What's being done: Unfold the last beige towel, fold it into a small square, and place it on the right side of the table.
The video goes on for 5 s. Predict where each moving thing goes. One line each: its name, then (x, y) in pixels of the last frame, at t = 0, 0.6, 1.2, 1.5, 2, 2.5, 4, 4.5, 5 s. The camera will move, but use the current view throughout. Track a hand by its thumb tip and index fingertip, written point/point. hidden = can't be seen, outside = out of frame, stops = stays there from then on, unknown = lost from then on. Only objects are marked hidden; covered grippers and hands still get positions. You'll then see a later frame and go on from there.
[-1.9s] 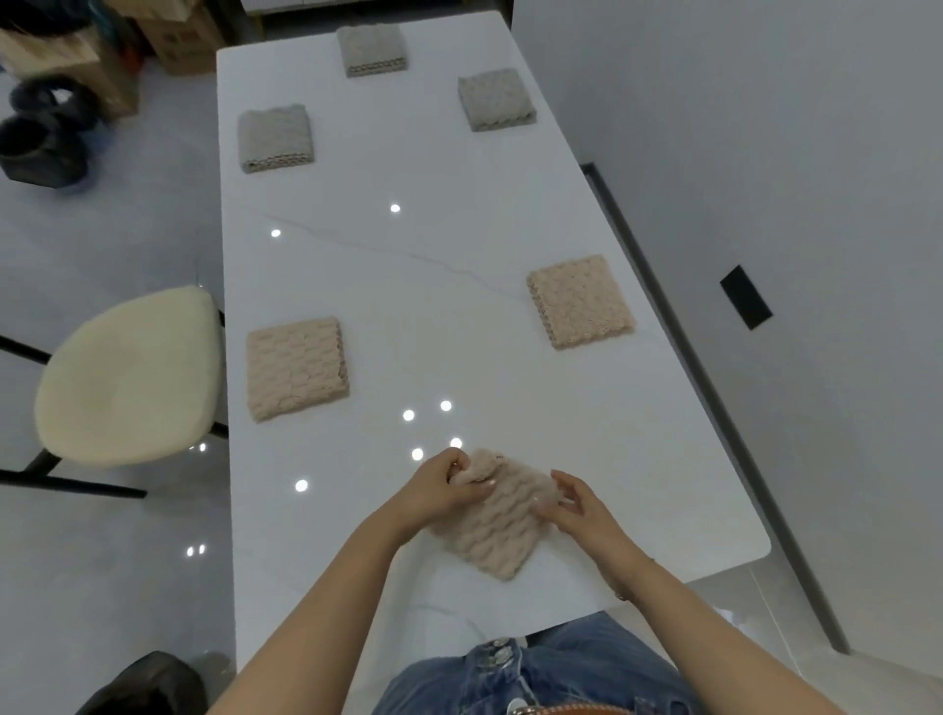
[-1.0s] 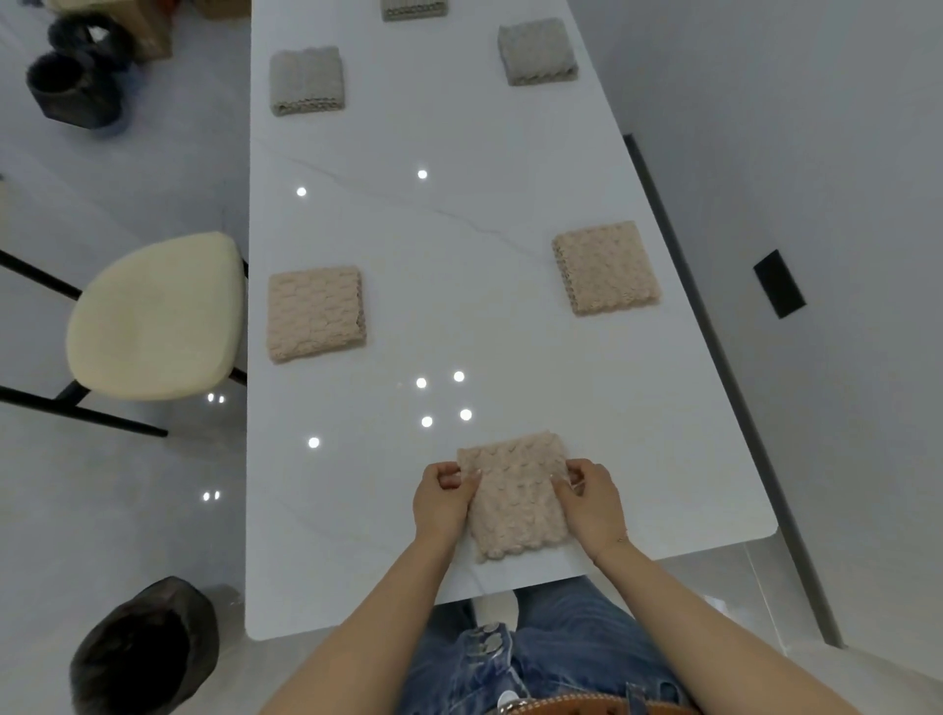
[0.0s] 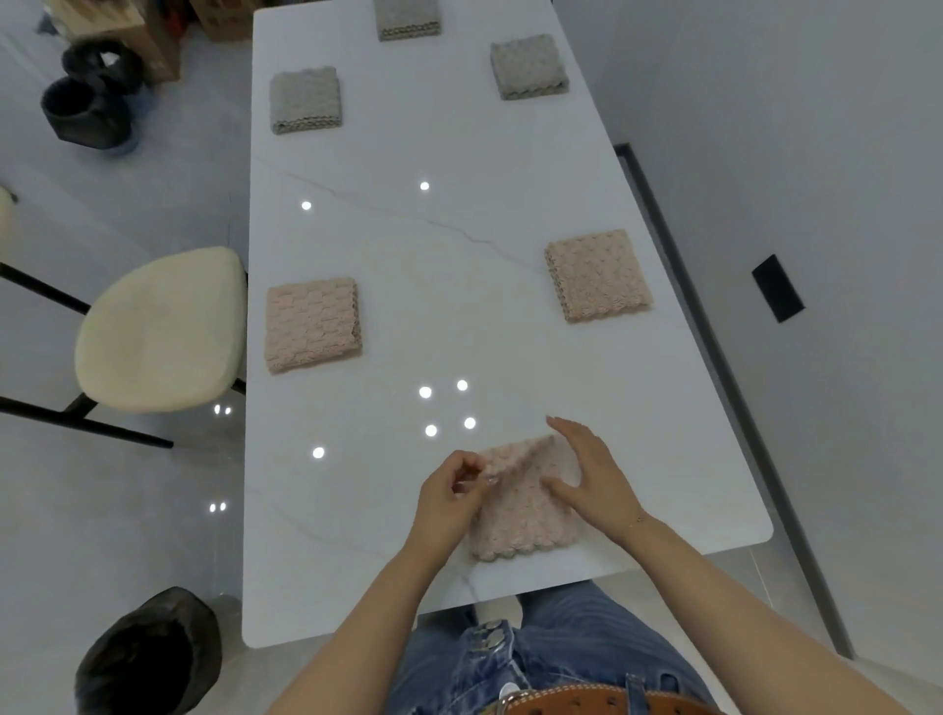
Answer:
left hand: (487, 477)/(487, 473) (465, 460)/(459, 466) (471, 465)/(458, 464) (478, 468)/(457, 457) (468, 462)/(465, 465) (471, 468)/(447, 467) (463, 497)/(450, 500) (449, 462)/(452, 471) (506, 526)/(490, 483)
right hand: (541, 475)/(547, 419) (531, 457)/(536, 453) (553, 444)/(550, 444) (560, 430)/(565, 433) (551, 472)/(558, 479) (558, 464)/(568, 457) (555, 524)/(563, 500) (546, 464)/(549, 449) (524, 531)/(525, 461)

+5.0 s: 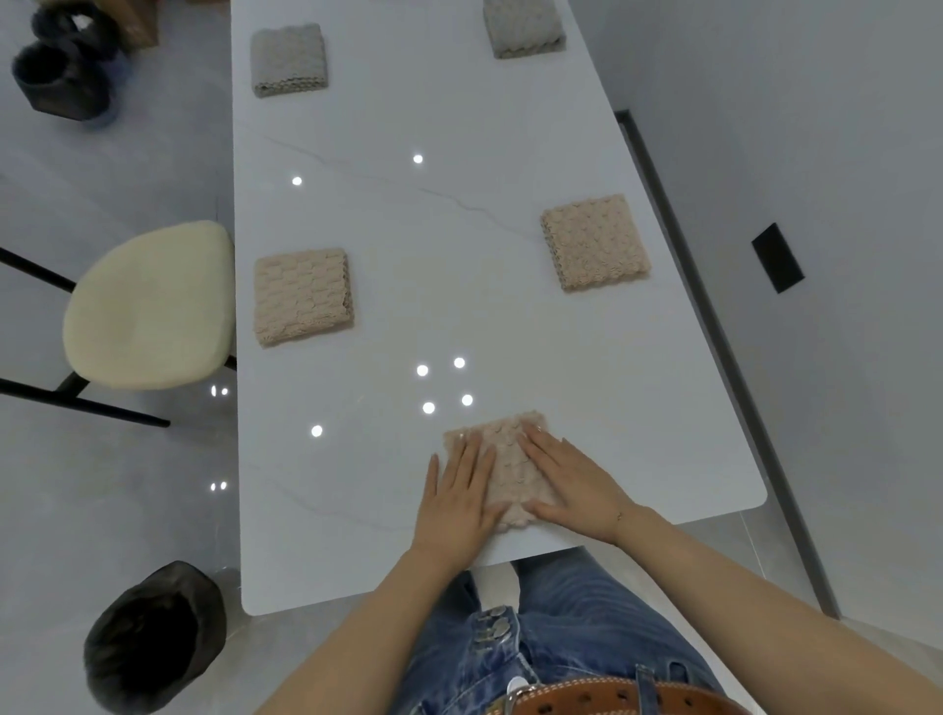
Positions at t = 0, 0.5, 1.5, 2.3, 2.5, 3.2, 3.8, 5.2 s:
left hand: (502, 495)/(485, 453) (484, 490)/(448, 440) (435, 512)/(424, 448) (199, 450)/(194, 389) (131, 440)/(148, 377) (163, 339)/(187, 288) (186, 258)/(218, 251) (291, 242)/(297, 246)
right hand: (520, 499)/(520, 430) (549, 475)/(554, 435) (517, 498)/(548, 447) (285, 491)/(354, 435) (217, 487)/(297, 436) (205, 380)/(281, 367) (186, 297)/(248, 296) (284, 306)/(303, 313)

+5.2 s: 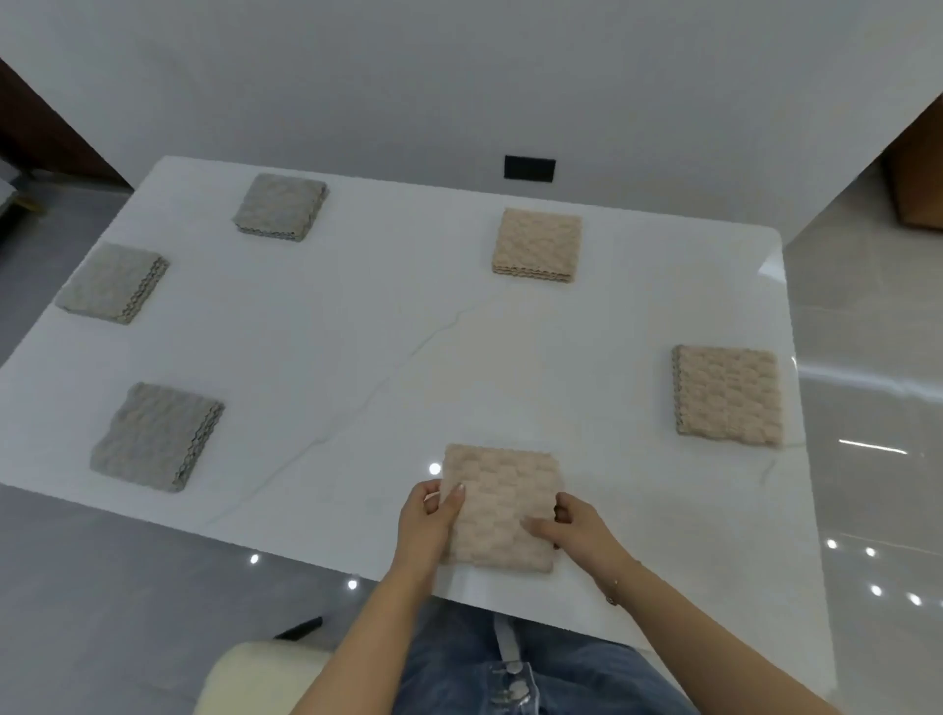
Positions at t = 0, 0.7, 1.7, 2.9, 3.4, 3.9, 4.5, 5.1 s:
left hand: (461, 482)/(456, 484) (455, 490)/(446, 485) (454, 460)/(452, 454) (452, 444)/(448, 449) (449, 533)/(433, 527) (441, 526)/(429, 519) (331, 448)/(324, 406) (144, 430)/(135, 411)
right hand: (524, 521)/(528, 509) (525, 515)/(528, 523) (524, 500)/(543, 500) (533, 468)/(541, 468) (517, 546)/(533, 535) (514, 542)/(533, 524) (390, 456)/(423, 414) (222, 424)/(242, 400)

